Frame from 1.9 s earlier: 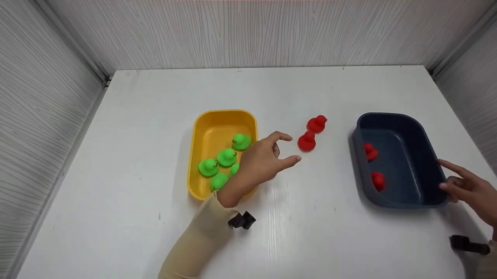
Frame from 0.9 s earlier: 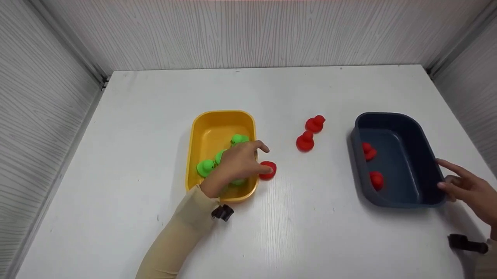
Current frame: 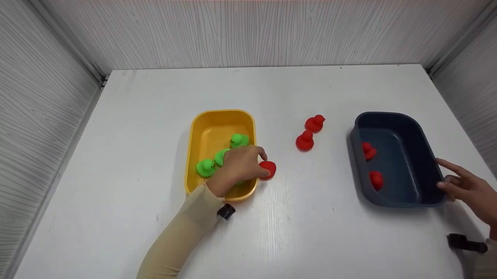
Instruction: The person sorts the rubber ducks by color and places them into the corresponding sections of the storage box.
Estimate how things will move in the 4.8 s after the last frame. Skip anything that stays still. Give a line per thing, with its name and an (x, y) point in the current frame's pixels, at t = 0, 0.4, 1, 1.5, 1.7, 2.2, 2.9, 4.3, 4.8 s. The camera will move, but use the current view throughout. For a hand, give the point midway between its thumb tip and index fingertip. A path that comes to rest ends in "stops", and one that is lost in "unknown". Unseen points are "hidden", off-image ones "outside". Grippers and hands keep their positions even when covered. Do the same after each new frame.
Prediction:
red rubber duck: (267, 170) (268, 170) (271, 171) (278, 163) (283, 162) (299, 159) (339, 151) (396, 160) (408, 167)
left hand: (263, 163) (262, 165) (265, 164) (272, 159) (276, 157) (292, 154) (332, 144) (391, 154) (404, 161)

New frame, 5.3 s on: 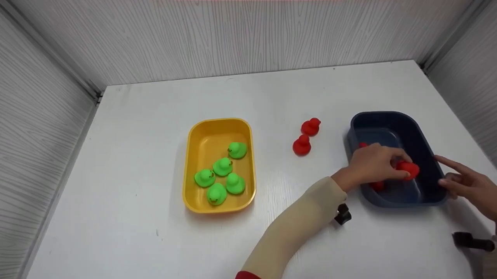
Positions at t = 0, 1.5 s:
red rubber duck: (408, 170) (397, 182)
left hand: (406, 166) (398, 172)

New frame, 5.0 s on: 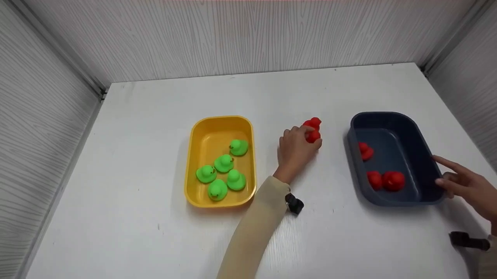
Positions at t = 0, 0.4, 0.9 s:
red rubber duck: (312, 137) (333, 137) (359, 135)
left hand: (313, 131) (334, 131) (358, 128)

